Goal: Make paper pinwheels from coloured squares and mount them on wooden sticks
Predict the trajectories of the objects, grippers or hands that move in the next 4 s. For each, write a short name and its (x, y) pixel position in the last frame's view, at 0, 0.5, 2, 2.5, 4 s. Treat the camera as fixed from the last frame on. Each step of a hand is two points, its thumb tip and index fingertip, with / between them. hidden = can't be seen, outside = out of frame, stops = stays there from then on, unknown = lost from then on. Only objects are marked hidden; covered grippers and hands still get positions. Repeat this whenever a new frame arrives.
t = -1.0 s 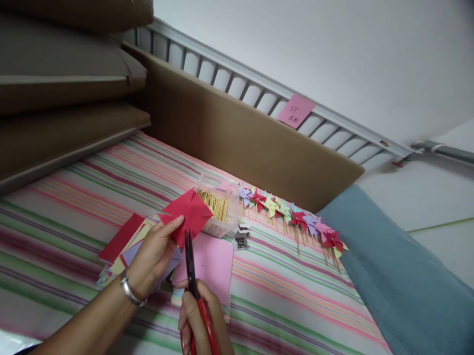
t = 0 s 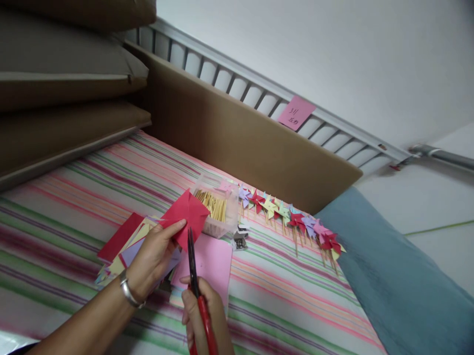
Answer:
red paper pinwheel square: (186, 218) (184, 218) (207, 257) (188, 228) (183, 219)
red-handled scissors: (196, 289) (196, 289) (239, 275) (228, 276) (192, 292)
left hand: (189, 221)/(187, 218) (189, 222)/(187, 217) (209, 251)/(212, 255) (192, 223)/(192, 219) (187, 218)/(183, 218)
right hand: (187, 286)/(180, 281) (184, 284)/(179, 282) (222, 272)/(228, 254) (217, 271)/(217, 255) (185, 290)/(177, 288)

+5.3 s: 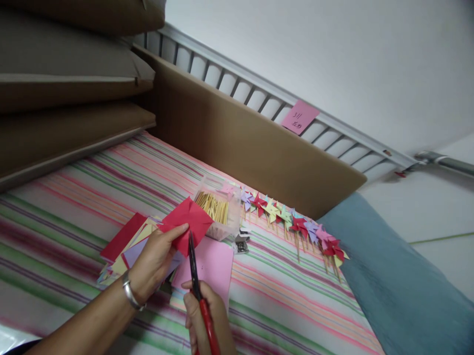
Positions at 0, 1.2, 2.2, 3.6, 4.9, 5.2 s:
red paper pinwheel square: (187, 225) hidden (206, 269) (191, 224) stops
red-handled scissors: (197, 291) (214, 284) (238, 281) hidden (197, 291) (197, 292)
right hand: (189, 290)/(181, 289) (194, 284)/(201, 265) (218, 280)/(225, 257) unknown

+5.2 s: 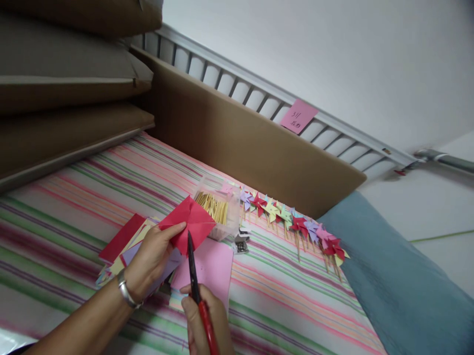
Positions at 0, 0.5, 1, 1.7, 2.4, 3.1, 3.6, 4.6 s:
red paper pinwheel square: (188, 224) (188, 224) (215, 259) (205, 265) (186, 240) (224, 260) (219, 258) (206, 246)
red-handled scissors: (196, 293) (229, 277) (240, 277) (232, 277) (267, 282) stops
left hand: (189, 223)/(189, 222) (190, 225)/(187, 220) (211, 246)/(213, 249) (211, 256)/(215, 253) (190, 235)/(191, 231) (215, 246)/(216, 245) (221, 255)/(219, 251) (210, 250)/(206, 249)
right hand: (183, 296)/(179, 293) (209, 277)/(222, 257) (226, 275)/(236, 253) (216, 277)/(225, 253) (266, 278)/(266, 271) (235, 258)/(233, 251) (231, 258)/(229, 255) (202, 272)/(196, 270)

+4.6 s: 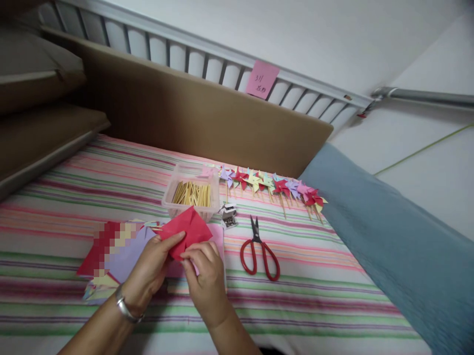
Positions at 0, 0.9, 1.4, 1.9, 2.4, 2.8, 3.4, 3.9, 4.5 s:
red paper pinwheel square: (186, 233) (190, 237) (192, 238) (191, 246) (199, 255) (199, 249) (179, 238) stops
left hand: (190, 235)/(187, 235) (195, 238)/(195, 240) (197, 239)/(199, 235) (198, 246)/(199, 238) (204, 254)/(206, 243) (202, 247)/(203, 243) (179, 236)/(174, 237) (182, 239)/(177, 240) (182, 237)/(178, 239)
right hand: (187, 257)/(180, 257) (196, 247)/(196, 252) (198, 246)/(197, 251) (210, 242)/(218, 221) (201, 253)/(207, 227) (201, 245)/(212, 224) (199, 255)/(187, 250) (195, 258)/(188, 260) (198, 256)/(189, 255)

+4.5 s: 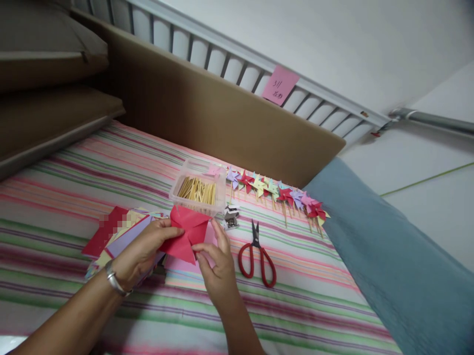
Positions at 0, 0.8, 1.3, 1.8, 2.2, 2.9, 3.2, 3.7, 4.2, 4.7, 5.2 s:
red paper pinwheel square: (185, 232) (196, 240) (197, 242) (199, 244) (197, 242) (203, 265) (212, 252) (208, 249) (200, 243) (188, 234) (187, 238)
left hand: (188, 231)/(184, 232) (201, 240)/(198, 240) (204, 243)/(201, 243) (205, 246)/(203, 246) (200, 245)/(196, 247) (200, 270)/(201, 265) (208, 242)/(204, 226) (214, 247)/(212, 241) (203, 240)/(203, 237) (191, 231)/(190, 232) (194, 235)/(191, 237)
right hand: (200, 252)/(191, 250) (202, 248)/(199, 251) (202, 247)/(201, 253) (203, 247)/(204, 254) (210, 245)/(213, 242) (209, 268)/(201, 245) (212, 250)/(214, 233) (211, 245)/(216, 233) (208, 247)/(215, 227) (206, 253)/(199, 238) (197, 258)/(191, 259)

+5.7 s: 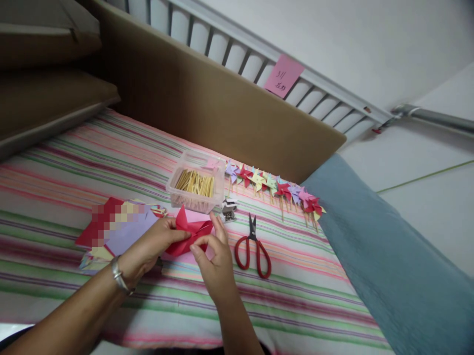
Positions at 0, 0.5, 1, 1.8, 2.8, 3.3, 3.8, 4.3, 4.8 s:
red paper pinwheel square: (190, 234) (193, 237) (193, 239) (197, 255) (204, 238) (197, 233) (180, 223) (188, 229) (191, 235)
left hand: (195, 236)/(193, 234) (197, 239)/(198, 239) (199, 241)/(195, 243) (195, 259)/(200, 262) (209, 239)/(204, 239) (201, 233)/(197, 234) (185, 221)/(181, 221) (193, 229)/(191, 227) (198, 236)/(195, 236)
right hand: (194, 245)/(192, 248) (198, 243)/(196, 248) (199, 244)/(197, 248) (204, 257)/(201, 232) (208, 235)/(220, 218) (203, 235)/(212, 219) (197, 247)/(189, 233) (195, 243)/(193, 245) (200, 240)/(196, 242)

